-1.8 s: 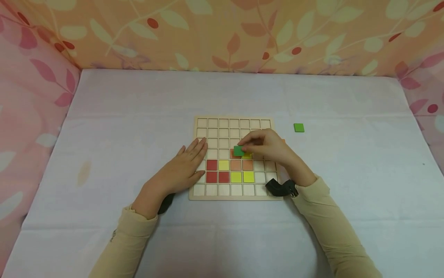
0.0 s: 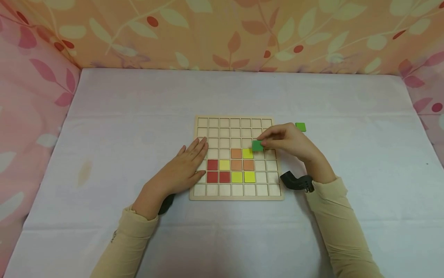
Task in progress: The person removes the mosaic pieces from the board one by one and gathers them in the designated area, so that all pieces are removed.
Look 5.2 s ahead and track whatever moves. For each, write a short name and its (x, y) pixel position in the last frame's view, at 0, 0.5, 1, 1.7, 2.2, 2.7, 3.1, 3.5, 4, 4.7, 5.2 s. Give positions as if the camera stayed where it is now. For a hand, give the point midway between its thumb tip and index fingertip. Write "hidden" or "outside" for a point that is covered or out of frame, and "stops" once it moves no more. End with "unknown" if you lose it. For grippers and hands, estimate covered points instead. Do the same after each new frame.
dark green square tile: (257, 146) (263, 144) (265, 143) (277, 138) (283, 136) (287, 136) (289, 136) (292, 136) (295, 138) (297, 142) (298, 141)
right hand: (260, 143) (265, 141) (269, 139) (281, 134) (287, 133) (291, 133) (293, 132) (296, 132) (298, 134) (300, 138) (301, 138)

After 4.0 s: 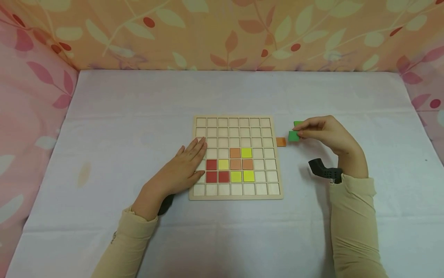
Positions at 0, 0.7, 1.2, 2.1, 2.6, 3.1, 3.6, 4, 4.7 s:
right hand: (297, 132) (299, 137) (299, 137) (302, 136) (291, 134) (279, 138) (266, 141) (255, 146) (244, 148)

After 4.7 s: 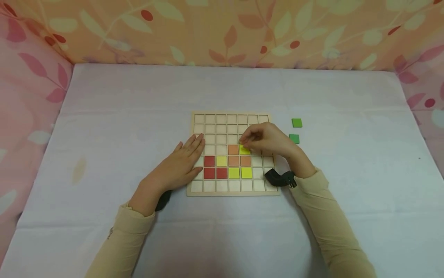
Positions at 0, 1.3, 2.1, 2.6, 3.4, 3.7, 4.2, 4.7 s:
orange square tile: (233, 150) (233, 151) (234, 150) (236, 148) (241, 142) (245, 144) (252, 146) (266, 149)
right hand: (242, 146) (234, 150) (234, 149) (236, 146) (242, 140) (246, 141) (253, 143) (268, 145)

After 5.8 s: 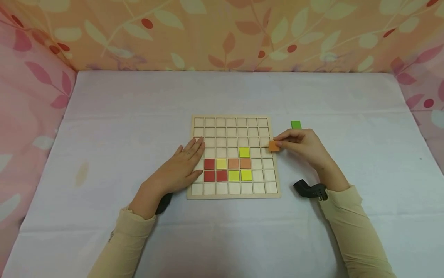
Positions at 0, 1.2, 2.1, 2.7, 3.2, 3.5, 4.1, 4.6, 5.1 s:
orange square tile: (274, 146) (293, 137) (308, 138) stops
right hand: (276, 143) (296, 134) (311, 133) (311, 134) (313, 134) (311, 136) (312, 138) (308, 135) (288, 140)

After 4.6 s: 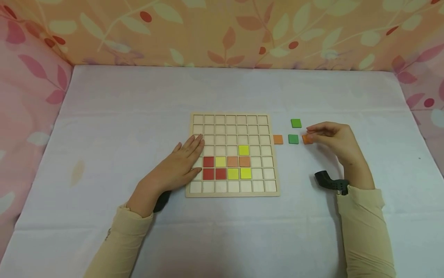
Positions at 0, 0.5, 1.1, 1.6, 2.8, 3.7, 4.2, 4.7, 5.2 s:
yellow square tile: (243, 151) (243, 151) (243, 151) (243, 151) (243, 150) (244, 151) (247, 150) (250, 147) (254, 146)
right hand: (308, 133) (288, 138) (263, 144) (249, 148) (246, 149) (246, 150) (248, 148) (252, 145) (256, 143)

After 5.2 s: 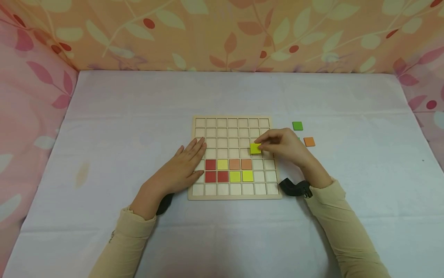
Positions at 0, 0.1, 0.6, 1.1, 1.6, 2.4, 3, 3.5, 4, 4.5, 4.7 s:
yellow square tile: (255, 148) (256, 148) (259, 148) (262, 148) (267, 146) (275, 144) (282, 142) (291, 141) (298, 140) (303, 139) (305, 139)
right hand: (257, 146) (257, 146) (260, 145) (264, 144) (268, 143) (277, 141) (284, 138) (293, 136) (300, 135) (306, 135) (308, 134)

